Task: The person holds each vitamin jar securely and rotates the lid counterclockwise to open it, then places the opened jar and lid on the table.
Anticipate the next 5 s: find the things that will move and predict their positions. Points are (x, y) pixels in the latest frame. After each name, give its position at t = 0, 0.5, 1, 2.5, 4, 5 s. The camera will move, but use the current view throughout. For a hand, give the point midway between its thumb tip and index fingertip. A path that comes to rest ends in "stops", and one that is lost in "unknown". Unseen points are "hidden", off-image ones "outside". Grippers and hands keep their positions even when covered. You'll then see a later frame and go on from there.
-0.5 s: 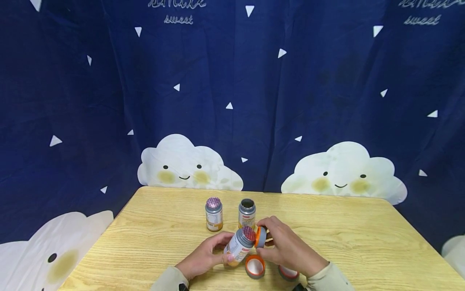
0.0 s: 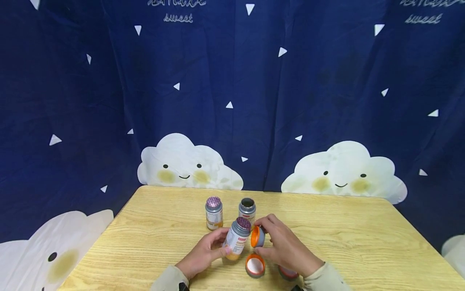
vitamin jar with purple foil seal: (237, 238) (232, 232) (215, 224) (212, 223) (199, 216) (184, 210)
gray and orange jar lid: (257, 237) (248, 245) (229, 255) (208, 266) stops
left hand: (235, 239) (230, 234) (215, 227) (212, 224) (199, 219) (187, 212)
right hand: (256, 238) (250, 246) (231, 256) (213, 269) stops

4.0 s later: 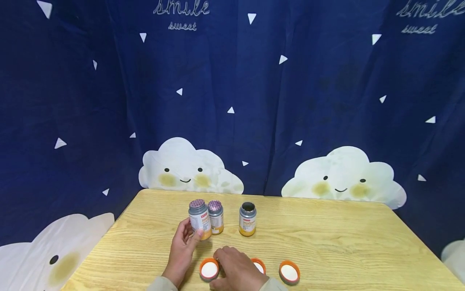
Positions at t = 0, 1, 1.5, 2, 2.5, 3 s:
vitamin jar with purple foil seal: (200, 219) (185, 213) stops
left hand: (200, 222) (188, 215) (187, 219) stops

